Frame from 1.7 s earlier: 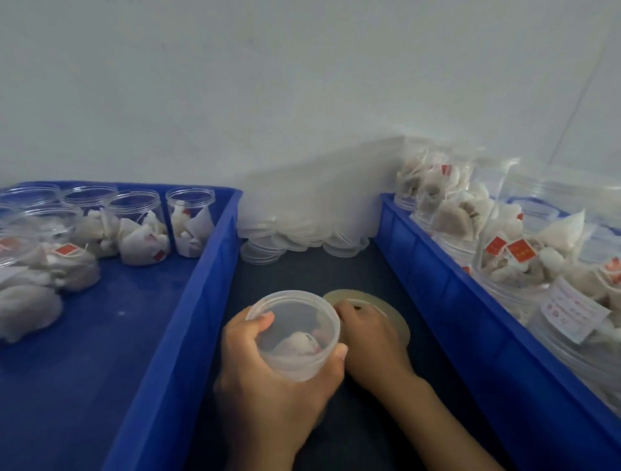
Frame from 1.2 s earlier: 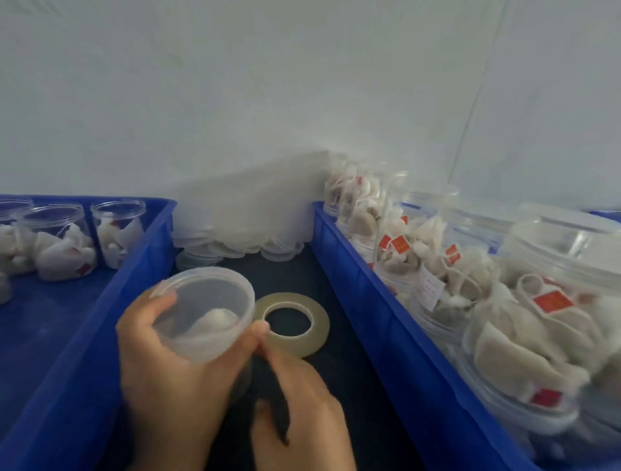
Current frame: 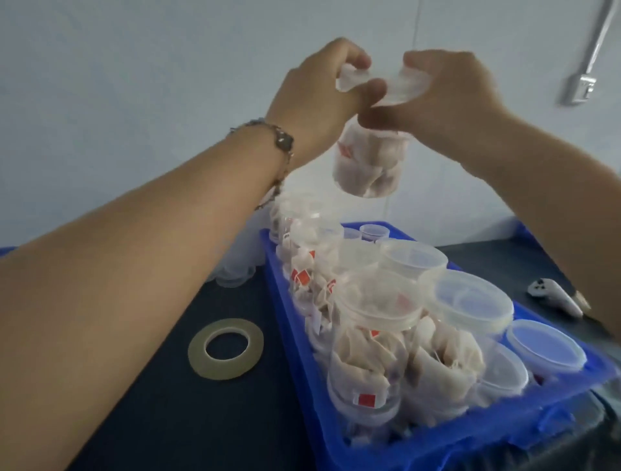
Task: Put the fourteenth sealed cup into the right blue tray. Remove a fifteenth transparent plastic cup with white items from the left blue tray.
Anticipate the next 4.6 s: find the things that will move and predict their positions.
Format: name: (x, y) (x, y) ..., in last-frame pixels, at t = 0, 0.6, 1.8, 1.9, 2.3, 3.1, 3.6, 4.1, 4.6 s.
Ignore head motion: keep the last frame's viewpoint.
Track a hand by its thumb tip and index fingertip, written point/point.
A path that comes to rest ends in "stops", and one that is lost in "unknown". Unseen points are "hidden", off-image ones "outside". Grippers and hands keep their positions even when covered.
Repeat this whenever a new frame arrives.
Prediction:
lidded clear plastic cup of tea bags: (376, 134) (374, 231) hidden hidden hidden hidden hidden hidden hidden
clear plastic cup of tea bags: hidden hidden outside outside outside outside (43, 317) (160, 348) (156, 346)
left hand: (384, 76)/(371, 64) (385, 207)/(377, 209) outside outside outside outside (61, 280)/outside (184, 321)/(128, 299) (190, 349)/(115, 320)
right hand: (352, 104)/(386, 63) (371, 244)/(368, 213) outside outside outside outside outside/(65, 290) (135, 368)/(175, 334) (174, 373)/(174, 339)

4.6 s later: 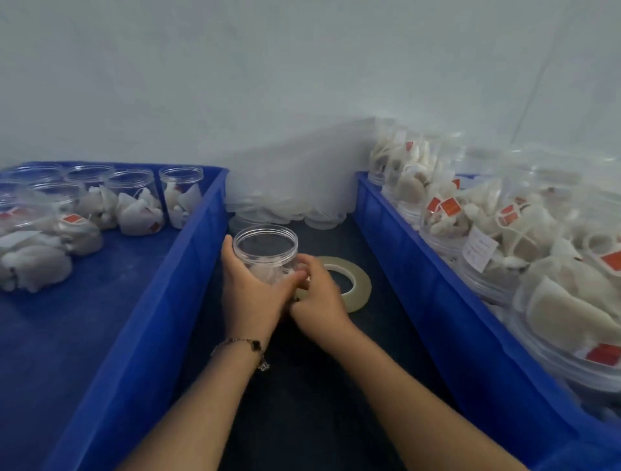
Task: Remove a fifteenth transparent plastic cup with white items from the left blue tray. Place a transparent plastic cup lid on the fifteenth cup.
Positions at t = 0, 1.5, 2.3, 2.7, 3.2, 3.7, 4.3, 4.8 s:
clear plastic cup of tea bags: (267, 267) (267, 260) (288, 273) stops
transparent plastic lid: hidden (284, 219) (287, 249) (287, 253) stops
left hand: (308, 272)/(231, 231) (305, 269)/(241, 230) (319, 288)/(262, 252) (323, 286)/(257, 236) (316, 280)/(257, 238) (329, 294)/(251, 241) (319, 286)/(257, 240) (312, 278)/(250, 238)
right hand: (287, 296)/(286, 262) (283, 225)/(286, 205) (280, 280)/(285, 244) (278, 276)/(286, 246) (264, 277)/(312, 218) (338, 238)/(353, 210) (274, 274)/(317, 217) (264, 279)/(300, 237)

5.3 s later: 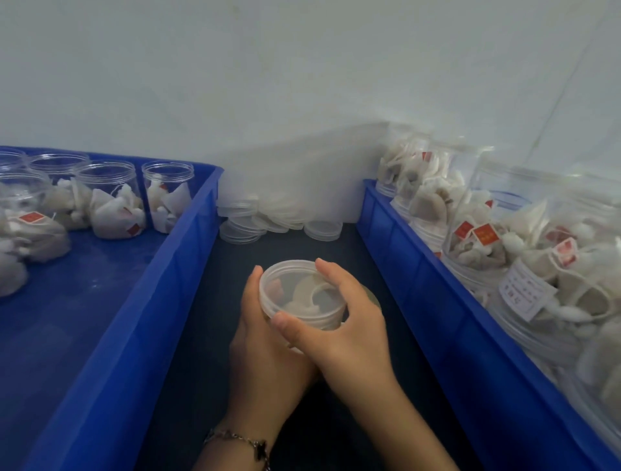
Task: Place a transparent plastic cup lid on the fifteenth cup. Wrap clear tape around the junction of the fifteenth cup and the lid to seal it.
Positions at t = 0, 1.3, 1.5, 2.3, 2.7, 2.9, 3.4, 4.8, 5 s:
roll of clear tape: (335, 301) (367, 322) (363, 326) (359, 324) (357, 327) (361, 324) (354, 321) (355, 310) (377, 278)
clear plastic cup of tea bags: (303, 316) (278, 315) stops
transparent plastic lid: (303, 289) (279, 272) stops
left hand: (331, 333)/(258, 260) (354, 333)/(330, 280) (353, 327)/(337, 300) (337, 323)/(344, 325) (336, 329)/(345, 340) (353, 338)/(367, 351) (366, 333)/(353, 339) (297, 296)/(292, 311) (266, 296)/(262, 311)
right hand: (264, 328)/(309, 258) (404, 276)/(379, 283) (401, 279)/(376, 288) (398, 280)/(375, 293) (396, 280)/(375, 297) (400, 280)/(380, 299) (365, 282)/(368, 311) (355, 318)/(347, 298) (371, 303)/(370, 284)

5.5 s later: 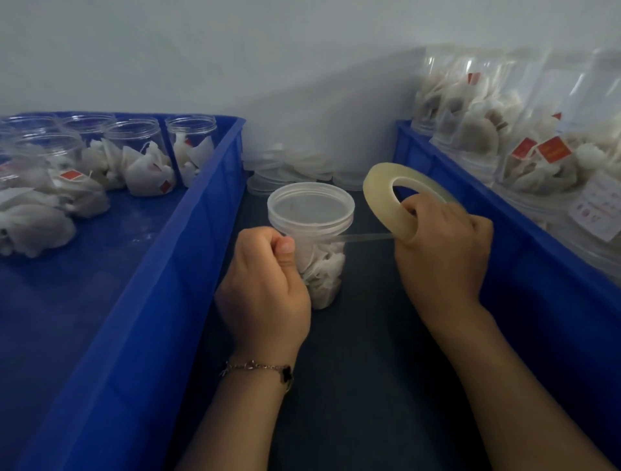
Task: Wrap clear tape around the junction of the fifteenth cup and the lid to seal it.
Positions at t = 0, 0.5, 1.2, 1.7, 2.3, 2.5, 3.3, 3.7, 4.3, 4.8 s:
roll of clear tape: (408, 201) (402, 205) (396, 207) (397, 208) (396, 211) (397, 210) (379, 227) (401, 211) (412, 206) (382, 222)
clear plastic cup of tea bags: (313, 253) (313, 253) (313, 253) (315, 254) (316, 254) (318, 260) (336, 306) (309, 277) (330, 296) (358, 306)
transparent plastic lid: (310, 207) (310, 207) (310, 207) (316, 208) (317, 210) (318, 212) (340, 231) (303, 211) (337, 225) (375, 236)
left hand: (278, 232)/(279, 244) (284, 230)/(284, 243) (296, 230)/(255, 225) (330, 242)/(249, 187) (340, 240)/(247, 181) (357, 249)/(281, 190) (346, 247)/(329, 231) (329, 219)/(274, 195) (336, 243)/(313, 211) (367, 246)/(361, 214)
right hand: (415, 224)/(410, 216) (404, 230)/(403, 215) (403, 230)/(404, 215) (403, 225)/(407, 216) (402, 228)/(405, 219) (405, 228)/(405, 221) (386, 226)/(384, 232) (415, 234)/(418, 216) (421, 229)/(426, 217) (381, 232)/(390, 242)

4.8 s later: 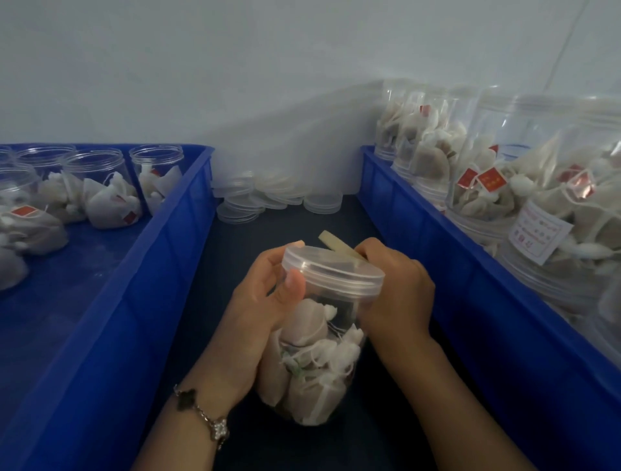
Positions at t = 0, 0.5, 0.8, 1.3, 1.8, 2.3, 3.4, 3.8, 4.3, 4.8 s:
roll of clear tape: (344, 250) (352, 247) (347, 246) (351, 258) (346, 253) (341, 249) (356, 252) (366, 236) (359, 247) (332, 250)
clear plastic cup of tea bags: (318, 340) (308, 322) (301, 313) (278, 308) (319, 322) (308, 325) (260, 314) (226, 298) (272, 323) (299, 340)
transparent plastic lid: (333, 268) (316, 254) (306, 245) (276, 240) (325, 237) (318, 254) (263, 247) (231, 239) (277, 253) (319, 267)
left hand: (314, 286)/(319, 247) (286, 250)/(257, 213) (367, 294)/(262, 204) (302, 289)/(234, 215) (344, 271)/(320, 251) (268, 242)/(251, 212) (292, 281)/(220, 211) (286, 274)/(181, 209) (299, 295)/(249, 220) (320, 338)/(306, 233)
right hand: (344, 259)/(353, 268) (356, 258)/(361, 270) (344, 274)/(352, 265) (336, 263)/(360, 268) (350, 259)/(363, 275) (348, 261)/(360, 276) (348, 267)/(361, 257) (351, 263)/(369, 240) (352, 264)/(363, 253) (324, 274)/(345, 264)

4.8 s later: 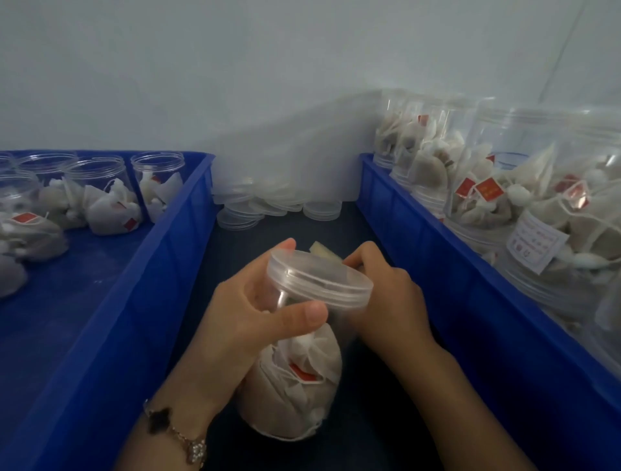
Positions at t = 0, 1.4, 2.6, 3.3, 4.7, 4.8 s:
roll of clear tape: (332, 258) (339, 257) (329, 273) (335, 268) (316, 265) (314, 265)
clear plastic cup of tea bags: (301, 350) (263, 336) (267, 342) (264, 331) (277, 315) (275, 316)
transparent plastic lid: (320, 277) (264, 267) (264, 269) (262, 266) (281, 288) (275, 289)
left hand: (323, 349)/(308, 242) (297, 290)/(258, 242) (304, 281)/(258, 236) (308, 288)/(254, 247) (340, 319)/(270, 265) (338, 316)/(258, 256)
right hand: (324, 282)/(345, 273) (348, 272)/(331, 232) (310, 284)/(320, 246) (315, 273)/(306, 236) unknown

